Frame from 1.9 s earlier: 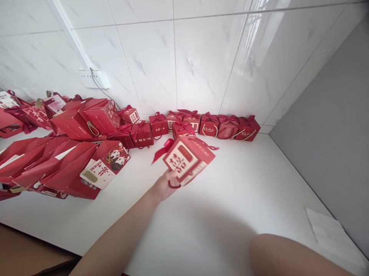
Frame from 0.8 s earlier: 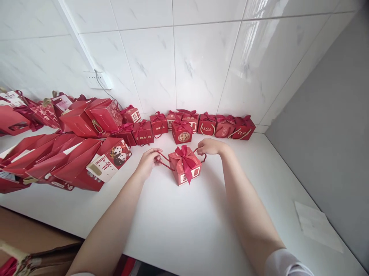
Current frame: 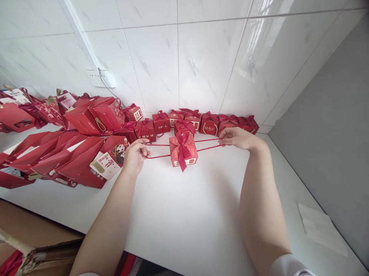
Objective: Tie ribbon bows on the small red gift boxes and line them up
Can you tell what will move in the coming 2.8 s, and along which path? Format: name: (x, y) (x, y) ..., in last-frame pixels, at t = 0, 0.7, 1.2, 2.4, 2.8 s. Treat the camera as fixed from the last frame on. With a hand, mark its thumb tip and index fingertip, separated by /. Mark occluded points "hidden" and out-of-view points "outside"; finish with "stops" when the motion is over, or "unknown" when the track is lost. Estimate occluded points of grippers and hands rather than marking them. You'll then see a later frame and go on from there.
red gift box with rope handles and white label: (183, 150) (181, 159) (182, 169) (170, 171) (172, 173)
left hand: (146, 146)/(147, 142) (159, 145)/(166, 141) (174, 177)/(171, 140) (182, 160)/(166, 142) (171, 186)/(186, 151)
right hand: (219, 143)/(221, 142) (197, 148)/(189, 143) (198, 145)/(193, 141) (199, 145)/(197, 143) (200, 145)/(198, 143)

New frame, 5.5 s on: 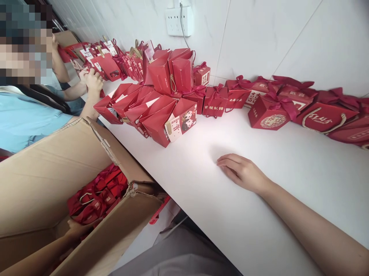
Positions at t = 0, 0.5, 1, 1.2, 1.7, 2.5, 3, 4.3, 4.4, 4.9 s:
red gift box with round gold emblem and satin bow: (269, 113) (269, 113) (269, 113) (269, 113) (266, 105) (243, 135) (243, 135) (243, 135) (254, 167) (258, 171)
right hand: (225, 167)/(218, 167) (221, 164)/(214, 165) (221, 160)/(215, 160) (226, 151)/(219, 148) (291, 91)/(281, 86) (290, 104)/(281, 105) (312, 162)/(293, 152) (298, 148)/(279, 148) (296, 152)/(281, 157) (303, 166)/(292, 173)

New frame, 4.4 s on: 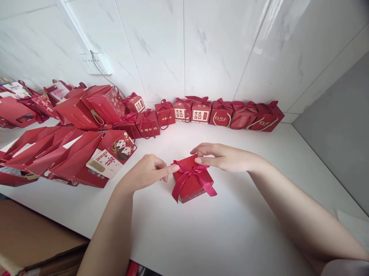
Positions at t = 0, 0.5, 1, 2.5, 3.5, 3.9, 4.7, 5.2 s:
red gift box with round gold emblem and satin bow: (192, 179) (193, 182) (194, 184) (199, 190) (196, 188) (192, 182) (193, 190) (195, 191)
left hand: (175, 169)/(164, 183) (180, 198)/(167, 199) (178, 200)/(166, 201) (184, 166)/(185, 175) (186, 173)/(177, 187) (186, 181)/(180, 192) (193, 182)/(172, 183) (187, 180)/(179, 191)
right hand: (197, 160)/(196, 165) (201, 171)/(203, 177) (201, 175)/(207, 180) (213, 187)/(211, 186) (203, 164)/(198, 160) (190, 199)/(190, 209) (219, 211)/(226, 222) (212, 200)/(241, 202)

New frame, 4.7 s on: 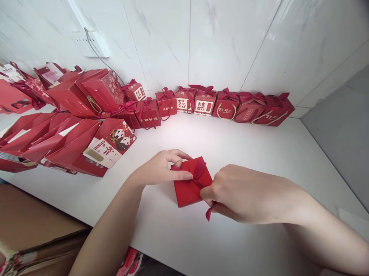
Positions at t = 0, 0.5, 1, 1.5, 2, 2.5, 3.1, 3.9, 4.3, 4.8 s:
red gift box with round gold emblem and satin bow: (193, 182) (193, 183) (182, 171) (180, 172) (184, 175) (185, 177) (187, 181) (192, 181) stops
left hand: (193, 175)/(171, 175) (187, 173)/(178, 183) (174, 165)/(161, 173) (172, 167)/(155, 173) (177, 167)/(164, 172) (184, 186)/(177, 174) (177, 176)/(173, 163) (174, 202)/(166, 202) (175, 201)/(165, 202) (190, 168)/(190, 165)
right hand: (219, 205)/(226, 216) (213, 194)/(243, 196) (201, 182)/(206, 190) (207, 175)/(214, 182) (215, 187)/(224, 190) (208, 170)/(214, 174) (199, 180)/(210, 178) (203, 175)/(215, 176) (202, 172)/(215, 174) (203, 173)/(211, 178)

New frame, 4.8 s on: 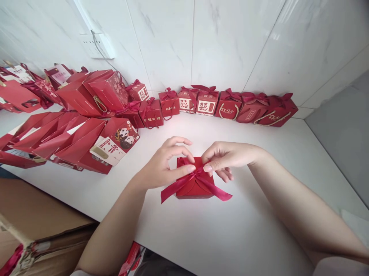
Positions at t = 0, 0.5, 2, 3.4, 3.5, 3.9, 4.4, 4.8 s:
red gift box with round gold emblem and satin bow: (195, 179) (193, 177) (193, 170) (201, 182) (201, 182) (199, 173) (198, 173) (192, 166)
left hand: (192, 166)/(192, 163) (194, 173)/(193, 173) (183, 159)/(173, 162) (192, 184)/(190, 182) (193, 183)/(186, 183) (194, 172)/(175, 171) (184, 166)/(182, 172) (184, 158)/(195, 149)
right hand: (204, 171)/(212, 176) (202, 166)/(213, 169) (206, 162)/(214, 162) (211, 175)/(213, 174) (211, 173)/(216, 174) (210, 166)/(222, 170) (209, 164)/(215, 168) (207, 170)/(216, 171)

